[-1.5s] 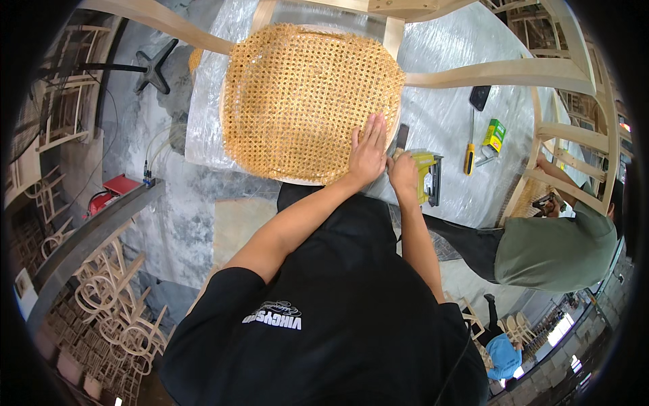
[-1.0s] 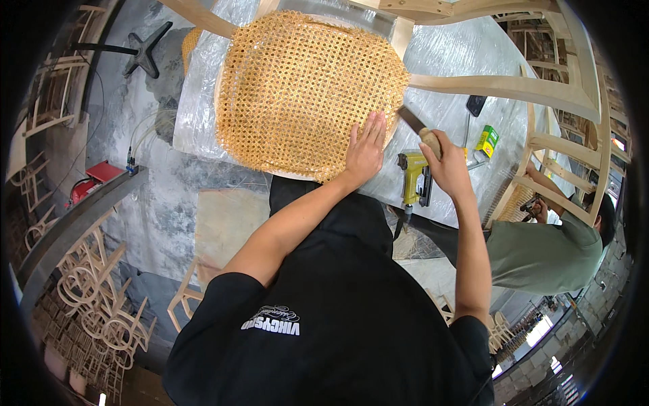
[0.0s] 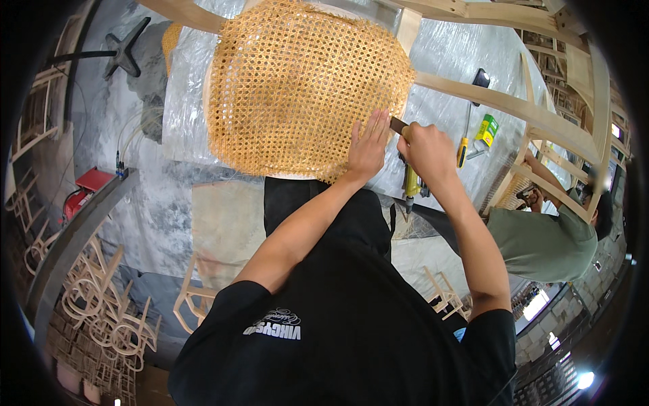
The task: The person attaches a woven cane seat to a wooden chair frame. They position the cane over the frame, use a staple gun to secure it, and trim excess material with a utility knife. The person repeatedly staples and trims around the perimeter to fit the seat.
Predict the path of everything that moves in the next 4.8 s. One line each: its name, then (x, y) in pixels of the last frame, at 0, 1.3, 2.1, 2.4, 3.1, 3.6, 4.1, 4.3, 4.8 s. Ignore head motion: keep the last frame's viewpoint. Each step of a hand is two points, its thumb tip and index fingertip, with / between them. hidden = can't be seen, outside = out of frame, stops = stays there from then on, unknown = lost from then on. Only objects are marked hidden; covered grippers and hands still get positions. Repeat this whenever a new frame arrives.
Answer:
wooden-handled flat blade knife: (403, 129) (399, 128) (400, 133) (403, 130) (398, 145) (397, 141) (395, 141) (393, 144) (411, 126)
left hand: (379, 141)/(387, 114) (221, 77)/(214, 84) (221, 84)/(216, 90) (224, 74)/(218, 80) (222, 77)/(217, 81) (219, 80)/(216, 84) (216, 87)/(212, 87) (216, 85)/(211, 86) (221, 75)/(217, 80)
right hand: (404, 138)/(415, 140) (400, 141)/(407, 144) (398, 144)/(409, 146) (400, 142)/(412, 140) (397, 155)/(408, 159) (396, 152)/(408, 157) (393, 153)/(404, 158) (393, 157)/(403, 161) (407, 141)/(419, 138)

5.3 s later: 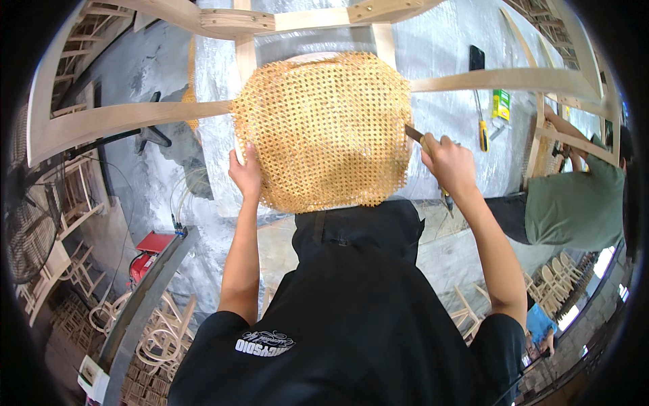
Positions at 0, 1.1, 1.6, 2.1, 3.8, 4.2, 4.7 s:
wooden-handled flat blade knife: (419, 137) (408, 129) (445, 150) (438, 181) (412, 162) (409, 163) (420, 168)
left hand: (249, 142)/(247, 146) (251, 146)/(248, 149) (251, 137)/(245, 140) (357, 155)/(359, 130) (246, 152)/(243, 152) (246, 153)/(243, 152) (246, 144)/(244, 145)
right hand: (423, 151)/(432, 145) (413, 137)/(420, 137) (445, 164)/(451, 158) (438, 192)/(432, 191) (414, 172)/(425, 175) (409, 172)/(420, 174) (421, 176)/(431, 173)

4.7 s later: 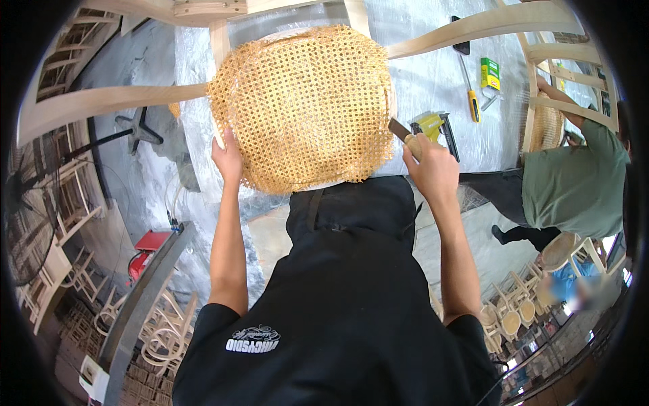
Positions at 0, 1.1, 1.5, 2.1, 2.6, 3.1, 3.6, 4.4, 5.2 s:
wooden-handled flat blade knife: (406, 136) (408, 118) (412, 102) (395, 88) (399, 93) (397, 90) (387, 82) (412, 140) (412, 139)
left hand: (229, 126)/(228, 129) (371, 119)/(367, 94) (238, 125)/(205, 130) (239, 131)/(233, 135) (238, 138)/(234, 139) (238, 140)/(233, 142) (240, 130)/(234, 132) (247, 131)/(225, 136) (235, 128)/(231, 137)
right hand: (408, 144)/(419, 142) (406, 125)/(412, 122) (418, 111)/(424, 99) (401, 93)/(416, 93) (403, 104)/(415, 104) (401, 102)/(412, 105) (395, 84)/(407, 83) (411, 143)/(419, 138) (409, 142)/(417, 140)

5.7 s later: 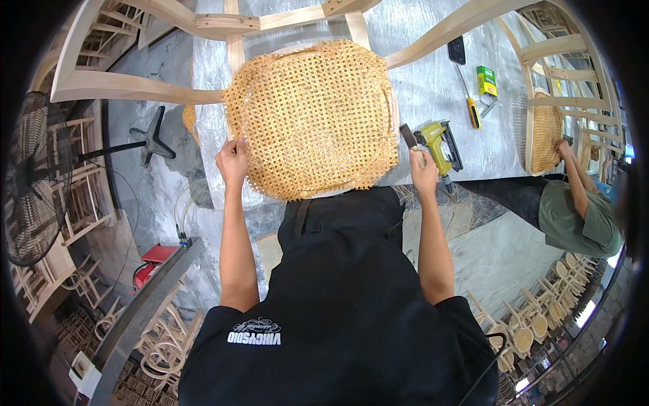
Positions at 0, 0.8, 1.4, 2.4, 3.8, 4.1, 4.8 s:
wooden-handled flat blade knife: (413, 145) (401, 159) stops
left hand: (243, 136)/(239, 142) (243, 137)/(239, 146) (243, 136)/(239, 144) (234, 143)/(231, 149) (369, 138)/(376, 117) (375, 124)/(402, 97) (374, 124)/(383, 100)
right hand: (410, 150)/(418, 151) (373, 102)/(379, 105) (369, 101)/(376, 100) (382, 99)/(376, 102) (394, 104)/(374, 113) (401, 122)/(378, 127) (428, 152)/(434, 155)

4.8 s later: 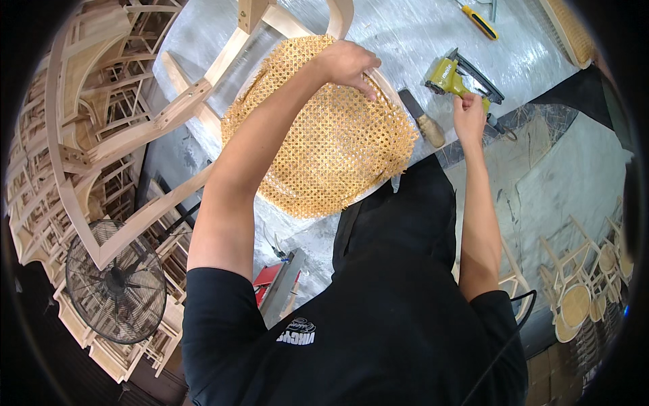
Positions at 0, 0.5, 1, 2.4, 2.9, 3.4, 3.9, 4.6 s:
yellow-green pneumatic staple gun: (458, 81) (457, 80) (526, 113) (390, 141) (383, 139) (375, 139) (364, 134) (371, 136)
left hand: (372, 102)/(369, 67) (372, 100)/(366, 69) (378, 100)/(370, 70) (384, 102)/(376, 75) (383, 98)/(379, 75) (383, 95)/(379, 77) (384, 78)/(385, 77) (375, 86)/(379, 77)
right hand: (455, 94)/(465, 93) (458, 72)/(454, 83) (532, 118)/(523, 96) (425, 118)/(401, 94) (418, 112)/(399, 90) (409, 107)/(400, 94) (394, 107)/(383, 106) (413, 109)/(384, 94)

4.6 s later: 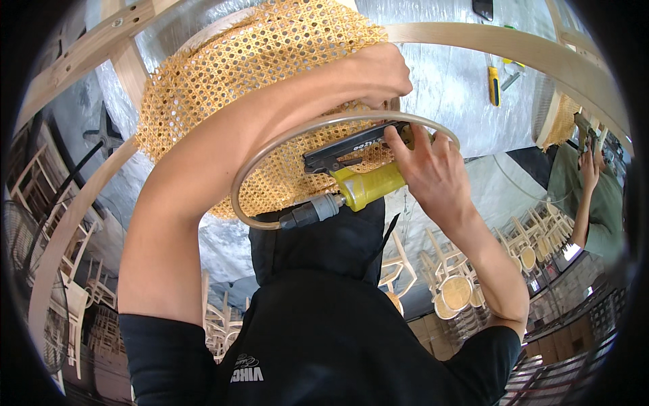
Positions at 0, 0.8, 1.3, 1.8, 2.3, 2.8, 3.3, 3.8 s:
yellow-green pneumatic staple gun: (361, 168) (347, 159) (352, 166) (362, 174) (353, 159) (347, 153) (362, 172) (353, 159)
left hand: (372, 97)/(381, 89) (383, 95)/(382, 92) (377, 98)/(378, 91) (371, 101)/(379, 80) (383, 90)/(372, 88) (383, 89)/(377, 90) (372, 99)/(374, 87) (378, 90)/(373, 87)
right hand: (414, 156)/(395, 128) (391, 142)/(386, 131) (399, 146)/(389, 136) (417, 157)/(402, 139) (405, 140)/(393, 126) (385, 134)/(381, 126) (418, 149)/(401, 132) (410, 135)/(398, 123)

